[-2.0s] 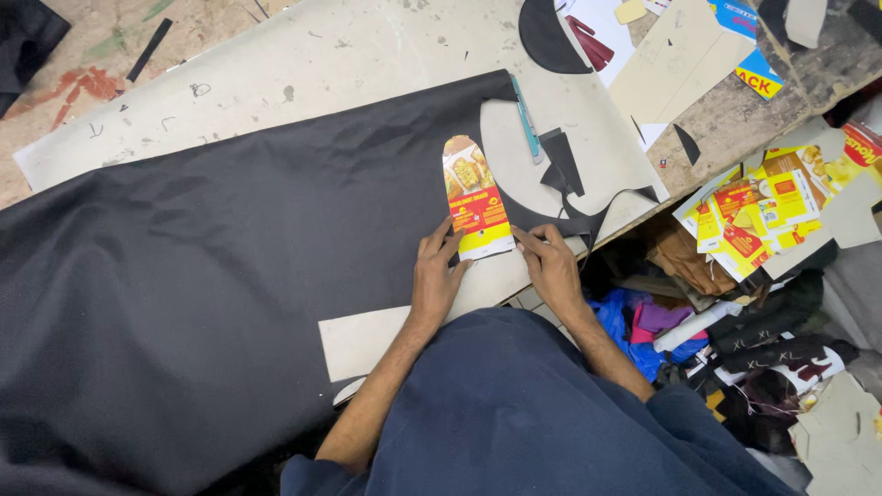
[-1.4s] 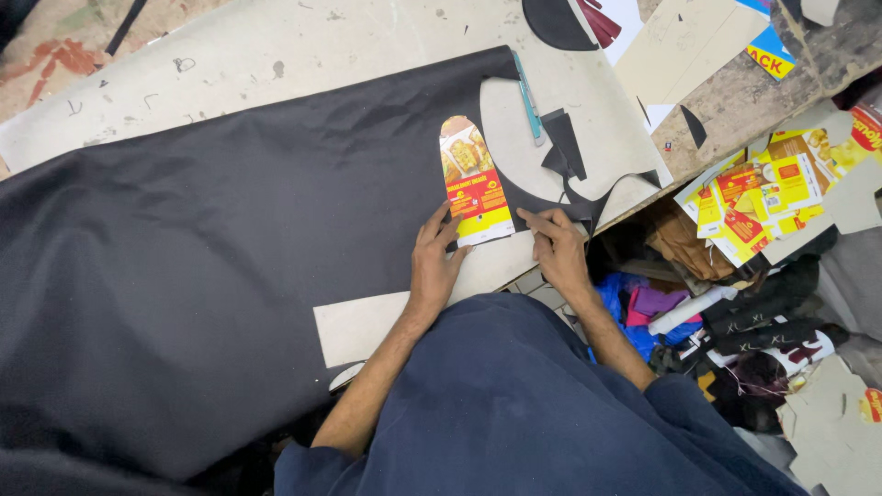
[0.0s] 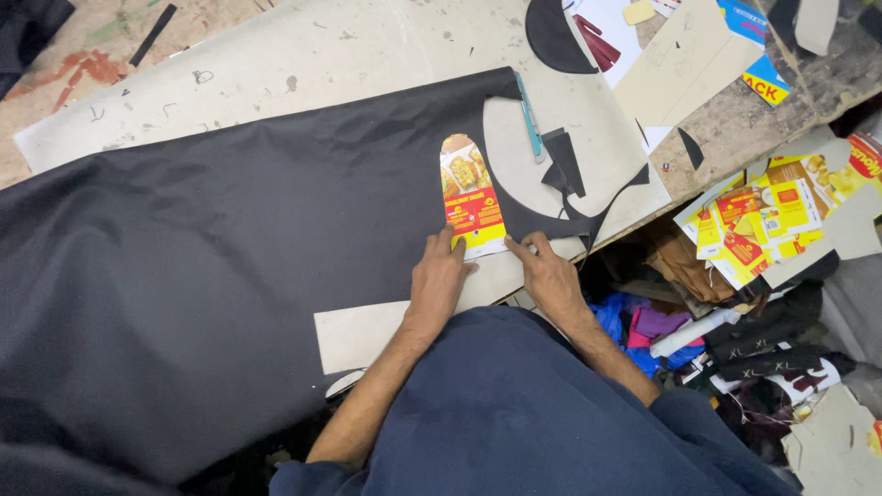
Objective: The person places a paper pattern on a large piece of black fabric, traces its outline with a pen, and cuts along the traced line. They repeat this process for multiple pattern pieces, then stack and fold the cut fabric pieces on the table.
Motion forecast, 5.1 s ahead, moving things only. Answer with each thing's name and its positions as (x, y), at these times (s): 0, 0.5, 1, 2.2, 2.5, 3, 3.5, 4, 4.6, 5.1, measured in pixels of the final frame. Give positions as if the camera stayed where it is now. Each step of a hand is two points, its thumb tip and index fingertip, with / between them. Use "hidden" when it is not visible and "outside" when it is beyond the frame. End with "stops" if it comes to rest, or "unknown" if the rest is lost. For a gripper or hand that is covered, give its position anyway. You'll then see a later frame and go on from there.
rounded card pattern, yellow-red print with plain back: (471, 198) (451, 205) (448, 206) (452, 208) (451, 218) (463, 220) (464, 226) (470, 231) (461, 221) (466, 224)
light blue craft knife: (529, 117) (529, 117) (519, 134) (474, 143) (480, 156) (494, 190) (485, 228) (507, 328) (435, 284) (406, 237)
left hand: (470, 267)/(460, 245) (457, 226)/(458, 189) (455, 211)/(456, 176) (474, 201)/(459, 159) (470, 215)/(457, 172) (461, 223)/(458, 177) (476, 260)/(462, 186) (480, 259)/(465, 190) (476, 213)/(492, 170) (464, 210)/(472, 183)
right hand: (528, 259)/(510, 242) (497, 231)/(493, 222) (520, 132)/(525, 120) (460, 146)/(441, 152) (469, 153)/(448, 156) (497, 173)/(466, 163) (486, 213)/(480, 194) (515, 313)/(512, 289) (454, 270)/(458, 259) (427, 218)/(429, 213)

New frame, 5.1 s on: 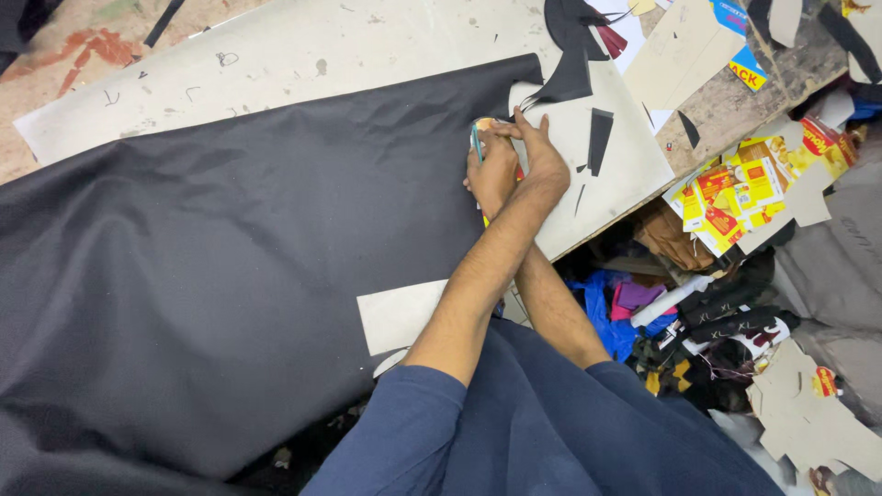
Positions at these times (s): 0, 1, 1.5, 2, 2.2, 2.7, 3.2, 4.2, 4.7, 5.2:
rounded card pattern, yellow-red print with plain back: (496, 168) (488, 175) (495, 183) (480, 178) (478, 180) (483, 198) (483, 196) (496, 174) (414, 169) (401, 160)
light blue craft knife: (477, 145) (530, 190) (557, 213) (495, 85) (476, 76) (475, 117) (466, 112) (541, 125) (500, 128) (538, 127)
rounded black fabric cutout: hidden hidden hidden hidden hidden hidden hidden hidden (478, 180) (523, 164)
left hand: (494, 153)/(504, 122) (512, 171)/(539, 109) (492, 180)/(496, 134) (500, 161)/(488, 136) (497, 162)/(485, 135) (515, 170)/(499, 156) (508, 172)/(490, 154) (532, 184)/(494, 152) (402, 155)/(382, 112) (434, 115)/(413, 91)
right hand: (467, 152)/(467, 148) (481, 251)/(480, 230) (561, 221)/(546, 201) (496, 117)/(473, 121) (480, 116)/(463, 124) (484, 152)/(469, 159) (476, 146)/(463, 151) (533, 128)/(526, 116) (494, 147)/(505, 128) (527, 139)/(536, 126)

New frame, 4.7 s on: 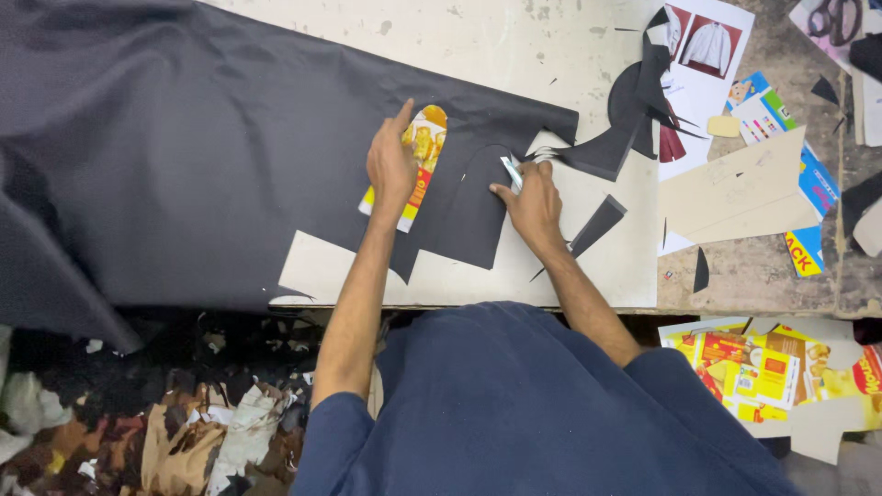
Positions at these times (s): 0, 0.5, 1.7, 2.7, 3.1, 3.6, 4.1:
rounded card pattern, yellow-red print with plain back: (412, 165) (407, 152) (430, 171) (425, 174) (428, 178) stops
light blue craft knife: (513, 175) (553, 196) (522, 300) (425, 264) (427, 268) stops
rounded black fabric cutout: (466, 209) (518, 220) (578, 239) stops
left hand: (410, 148)/(408, 100) (458, 130)/(450, 98) (426, 134)/(422, 95) (389, 218)/(409, 223) (420, 217)/(444, 153) (422, 225)/(447, 159) (421, 225)/(448, 160)
right hand: (496, 188)/(519, 179) (537, 200)/(554, 194) (515, 300)/(515, 288) (425, 264)/(421, 236) (427, 270)/(425, 239) stops

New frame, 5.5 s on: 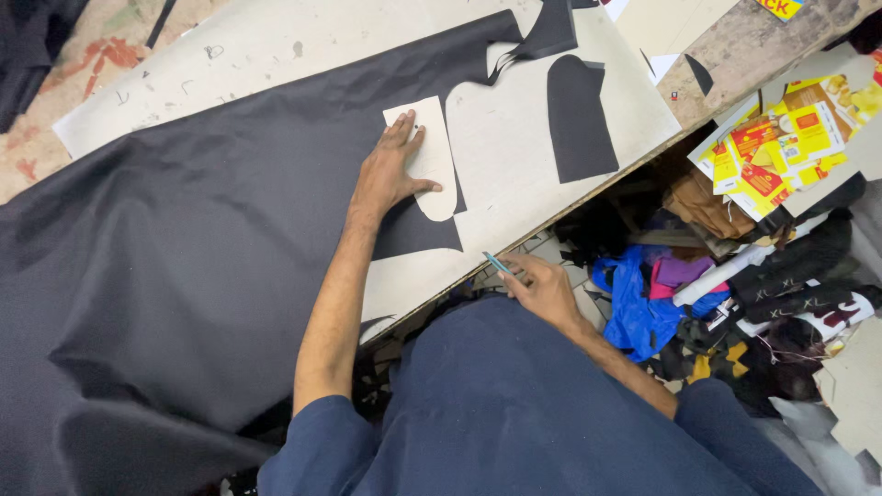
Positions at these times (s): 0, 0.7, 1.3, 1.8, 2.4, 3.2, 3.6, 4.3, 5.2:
light blue craft knife: (499, 265) (513, 275) (498, 192) (503, 192) (511, 220) (513, 272) (505, 272) (478, 195) (471, 273)
left hand: (440, 199)/(424, 129) (436, 191)/(424, 122) (447, 184)/(431, 118) (448, 183)/(430, 118) (447, 186)/(429, 120) (442, 188)/(426, 120) (446, 189)/(428, 120) (452, 200)/(428, 122) (458, 202)/(429, 121)
right hand: (502, 274)/(501, 254) (516, 286)/(513, 266) (500, 197)/(495, 183) (503, 195)/(500, 182) (511, 227)/(510, 212) (515, 279)/(516, 259) (503, 277)/(505, 259) (473, 204)/(478, 188) (460, 252)/(463, 234)

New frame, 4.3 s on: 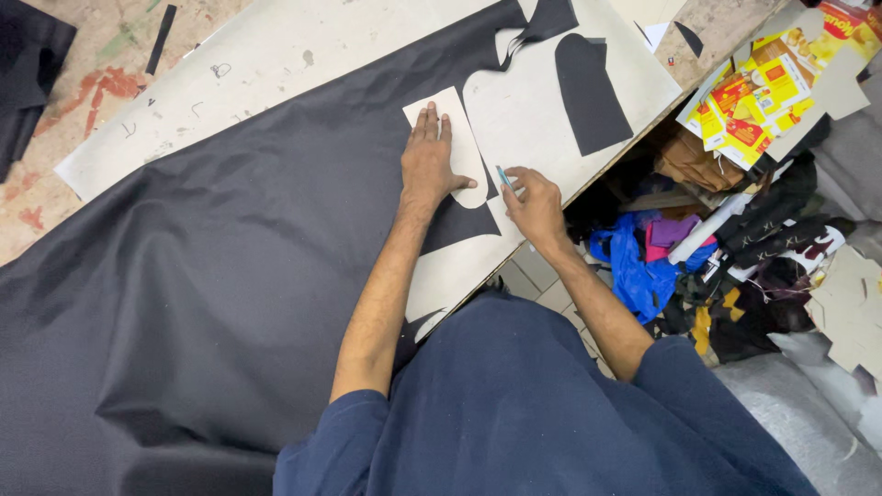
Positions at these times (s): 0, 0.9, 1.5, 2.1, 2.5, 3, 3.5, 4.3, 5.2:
light blue craft knife: (506, 180) (509, 257) (486, 206) (508, 210) (543, 132) (446, 83) (461, 78) (469, 98) (423, 118)
left hand: (475, 190)/(443, 117) (481, 191)/(444, 116) (479, 190)/(446, 112) (478, 194)/(447, 114) (480, 191)/(447, 112) (476, 188)/(447, 112) (476, 191)/(445, 117) (475, 194)/(449, 103) (469, 116)/(469, 60)
right hand: (502, 189)/(504, 174) (496, 238)/(494, 221) (485, 211)/(476, 199) (497, 215)/(480, 211) (523, 168)/(514, 170) (424, 94)/(414, 91) (436, 100)/(428, 94) (469, 100)/(466, 94) (458, 203)/(462, 195)

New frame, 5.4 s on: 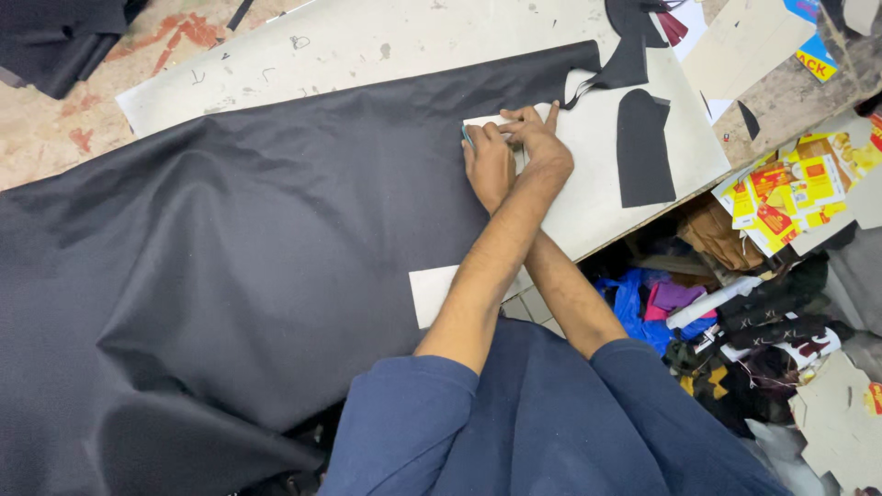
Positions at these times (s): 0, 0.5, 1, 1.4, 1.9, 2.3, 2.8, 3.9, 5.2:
rounded card pattern, yellow-red print with plain back: (496, 154) (507, 155) (494, 160) (495, 168) (495, 166) (498, 168) (396, 113) (406, 119) (392, 128)
light blue craft knife: (467, 136) (468, 133) (491, 189) (510, 234) (567, 202) (575, 175) (578, 166) (566, 177) (566, 177)
rounded black fabric cutout: (644, 149) (644, 149) (644, 149) (644, 149) (644, 149) (644, 149) (644, 149) (644, 149) (638, 169)
rounded black fabric cutout: hidden hidden hidden hidden hidden hidden (481, 140) (640, 128) (728, 112)
left hand: (515, 166)/(557, 98) (514, 150)/(536, 117) (516, 175)/(556, 112) (508, 158)/(543, 111) (504, 185)/(511, 105) (495, 125)/(527, 82) (365, 139)/(368, 131) (383, 150)/(362, 138) (606, 124)/(603, 121)
right hand: (465, 143)/(468, 130) (469, 136)/(471, 125) (495, 220)/(495, 214) (520, 243)/(502, 229) (548, 215)/(532, 216) (547, 186)/(534, 186) (521, 148)/(528, 156) (675, 144)/(680, 143) (743, 124)/(751, 91)

